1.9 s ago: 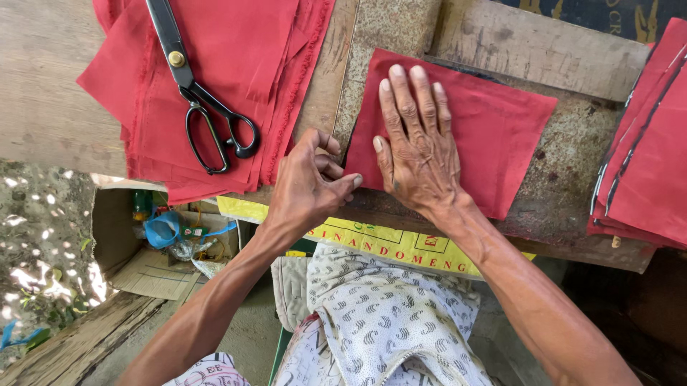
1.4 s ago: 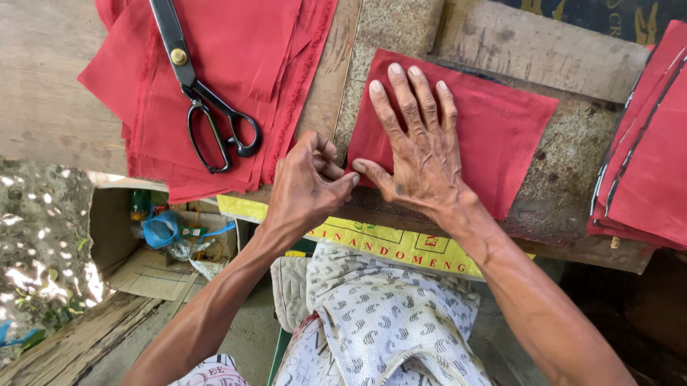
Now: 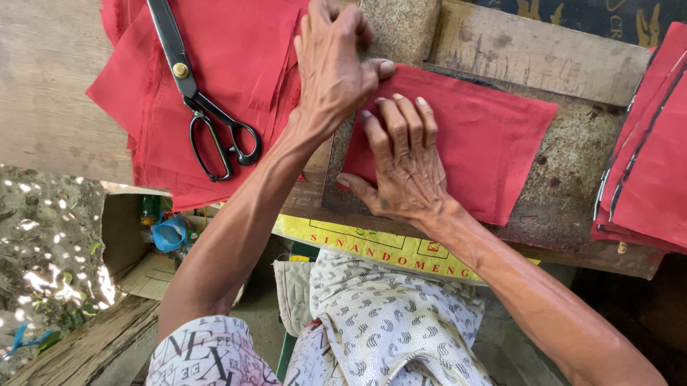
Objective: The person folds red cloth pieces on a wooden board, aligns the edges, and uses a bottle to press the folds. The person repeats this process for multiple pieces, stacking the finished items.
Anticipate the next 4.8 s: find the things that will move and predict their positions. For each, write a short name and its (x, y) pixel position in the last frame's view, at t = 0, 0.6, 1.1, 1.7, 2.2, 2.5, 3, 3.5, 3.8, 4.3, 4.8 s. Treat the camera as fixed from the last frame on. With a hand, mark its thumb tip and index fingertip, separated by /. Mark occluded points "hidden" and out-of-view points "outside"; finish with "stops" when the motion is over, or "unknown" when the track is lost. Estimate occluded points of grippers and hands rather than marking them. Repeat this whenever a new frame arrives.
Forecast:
red cloth-lined panel: (451, 139) (451, 139) (435, 133) (402, 122) (412, 119) stops
left hand: (385, 65)/(360, 42) (409, 117)/(415, 78) (419, 151)/(414, 71) (386, 123)/(375, 64) (401, 126)/(417, 83) (406, 125)/(425, 84) (425, 200)/(444, 111) (442, 144)/(456, 96) (447, 160)/(457, 97) (453, 191)/(469, 115) (461, 177)/(480, 124)
right hand: (339, 182)/(367, 111) (330, 232)/(321, 202) (510, 168)/(559, 135) (476, 181)/(518, 141) (482, 179)/(519, 126) (487, 197)/(526, 144) (479, 200)/(514, 148) (479, 197)/(512, 148) (478, 197)/(508, 149) stops

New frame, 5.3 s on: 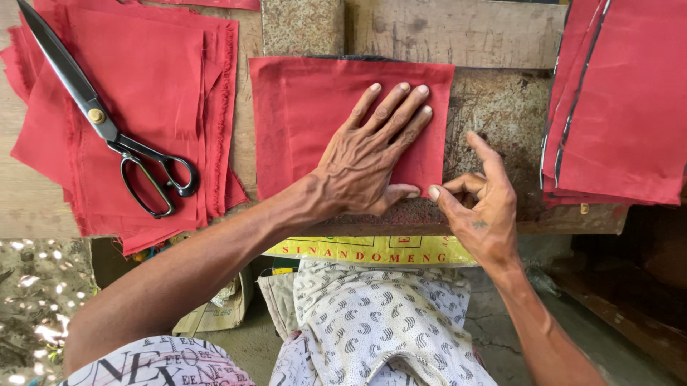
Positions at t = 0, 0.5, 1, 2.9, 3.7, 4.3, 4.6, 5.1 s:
bottle-shaped pounder with amber base: hidden hidden hidden hidden (404, 178) (467, 176) (460, 201) (374, 206)
left hand: (419, 197)/(425, 105) (434, 177)/(433, 102) (435, 181)/(436, 104) (410, 3)/(390, 24) (421, 191)/(428, 158) (474, 204)/(492, 170) (458, 199)/(477, 164) (398, 221)/(391, 188)
right hand: (432, 191)/(471, 136) (438, 189)/(468, 134) (438, 190)/(475, 129) (433, 202)/(453, 101) (444, 172)/(454, 91) (464, 128)/(442, 95) (464, 129)/(447, 86) (452, 170)/(449, 111)

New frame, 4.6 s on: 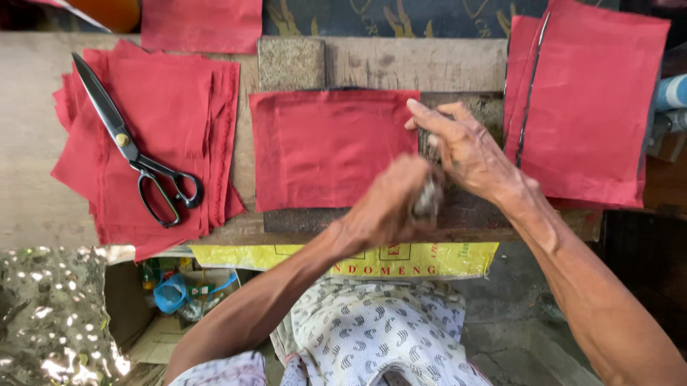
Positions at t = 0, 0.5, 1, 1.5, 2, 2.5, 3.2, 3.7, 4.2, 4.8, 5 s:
red cloth-lined panel: (335, 150) (335, 150) (338, 145) (340, 142) (357, 149) (389, 145) (376, 160) (368, 166) stops
bottle-shaped pounder with amber base: (426, 196) (353, 205) (318, 173) (286, 184) (293, 203) (327, 198) (292, 237) (300, 238) (296, 158) (277, 122) (309, 98)
left hand: (427, 197)/(436, 162) (375, 219)/(367, 188) (338, 205)/(325, 168) (310, 214)/(297, 178) (315, 211)/(297, 182) (347, 196)/(341, 159) (312, 242)/(293, 214) (329, 219)/(307, 175) (314, 174)/(293, 142) (309, 116)/(288, 87) (324, 109)/(305, 78)
right hand: (431, 138)/(409, 100) (422, 173)/(410, 119) (370, 137)/(362, 104) (361, 141)/(356, 104) (399, 115)/(432, 45) (380, 136)/(380, 101) (335, 166)/(327, 126) (333, 170)/(325, 130) (331, 174)/(324, 133) (342, 173)/(347, 122) (345, 173)/(359, 122)

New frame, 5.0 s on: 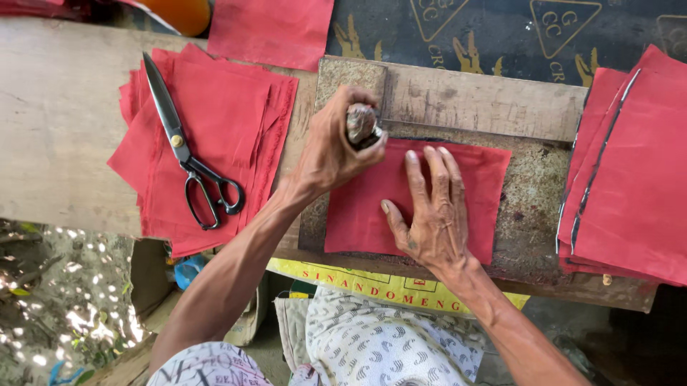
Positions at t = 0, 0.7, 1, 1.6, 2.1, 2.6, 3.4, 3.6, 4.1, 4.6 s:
bottle-shaped pounder with amber base: (363, 125) (412, 133) (451, 135) (389, 128) (393, 114) (332, 153) (421, 265) (447, 191) (488, 241) (505, 175)
left hand: (377, 139)/(363, 106) (428, 142)/(428, 104) (458, 147)/(467, 107) (408, 147)/(408, 109) (406, 137)/(401, 104) (351, 185)/(340, 150) (431, 266)/(434, 235) (451, 231)/(441, 158) (418, 220)/(426, 183) (417, 225)/(437, 189)
right hand: (388, 204)/(411, 156) (398, 200)/(423, 159) (396, 201)/(421, 165) (397, 203)/(419, 163) (395, 206)/(410, 161) (392, 205)/(404, 160) (449, 194)/(450, 158) (459, 227)/(466, 169) (462, 257)/(493, 216) (468, 194)/(520, 149)

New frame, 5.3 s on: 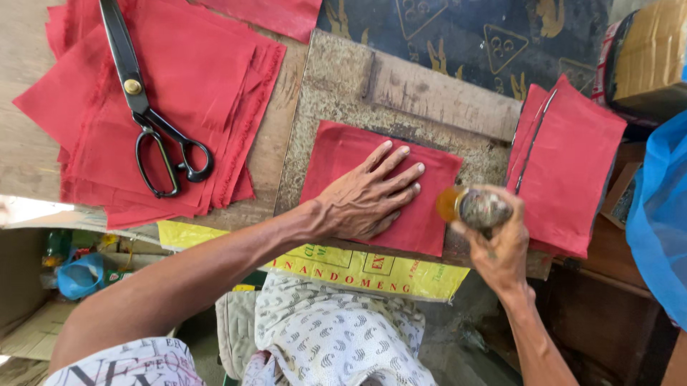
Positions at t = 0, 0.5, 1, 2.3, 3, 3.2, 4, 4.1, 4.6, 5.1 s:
red cloth-lined panel: (380, 188) (380, 188) (380, 188) (380, 188) (380, 188) (376, 206) (548, 165) (550, 163) (546, 161) (554, 163)
bottle-shaped pounder with amber base: (474, 207) (467, 142) (465, 138) (381, 89) (395, 78) stops
stack of red black-edged panels: (562, 166) (562, 166) (562, 166) (562, 166) (562, 166) (562, 166) (562, 166) (572, 189) (562, 184) (561, 183)
red rectangular cloth piece: (266, 15) (266, 15) (266, 15) (266, 15) (266, 15) outside outside outside (298, 182) (301, 179)
left hand: (393, 221)/(413, 189) (395, 218)/(407, 190) (398, 219)/(407, 190) (396, 221)/(400, 200) outside outside outside outside (265, 170)/(257, 143) (268, 172)/(261, 147)
right hand: (450, 219)/(489, 183) (433, 155)/(476, 115) (431, 156)/(470, 116) (371, 101)/(399, 60) (395, 180)/(406, 128) (407, 187)/(415, 160) (572, 194)/(584, 181) (578, 196)/(583, 180) (575, 191)/(596, 174) (584, 184)/(595, 158)

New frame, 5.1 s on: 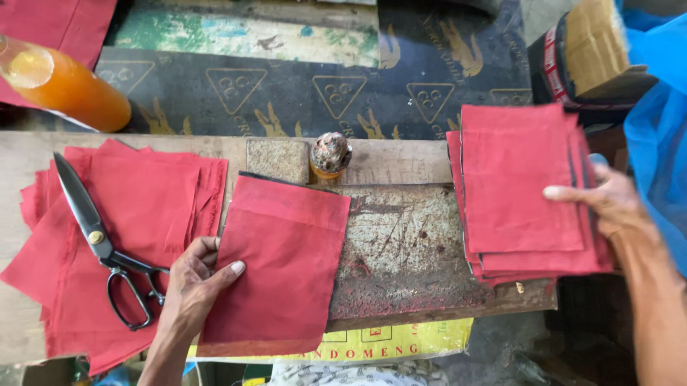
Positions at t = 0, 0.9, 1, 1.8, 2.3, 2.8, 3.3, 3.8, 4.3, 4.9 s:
red cloth-lined panel: (520, 178) (461, 91) stops
stack of red black-edged panels: (528, 197) (465, 109) stops
red rectangular cloth piece: (277, 265) (281, 281) (283, 288) (335, 248) (255, 271) outside (311, 381) (330, 301) stops
left hand: (240, 269)/(231, 248) (242, 284)/(231, 263) (248, 292)/(235, 275) (325, 283)/(323, 261) (252, 274)/(239, 213) outside/(58, 374) outside/(285, 337) (269, 237)/(265, 228) (280, 207)/(286, 197) (267, 220)/(265, 221)
right hand: (549, 192)/(554, 164) (514, 112)/(541, 87) (499, 147)/(511, 136) (392, 222)/(406, 185) (351, 235)/(363, 190) (371, 252)/(392, 204) outside/(368, 305) (387, 242)/(389, 216) (330, 236)/(322, 213) (338, 244)/(297, 206)

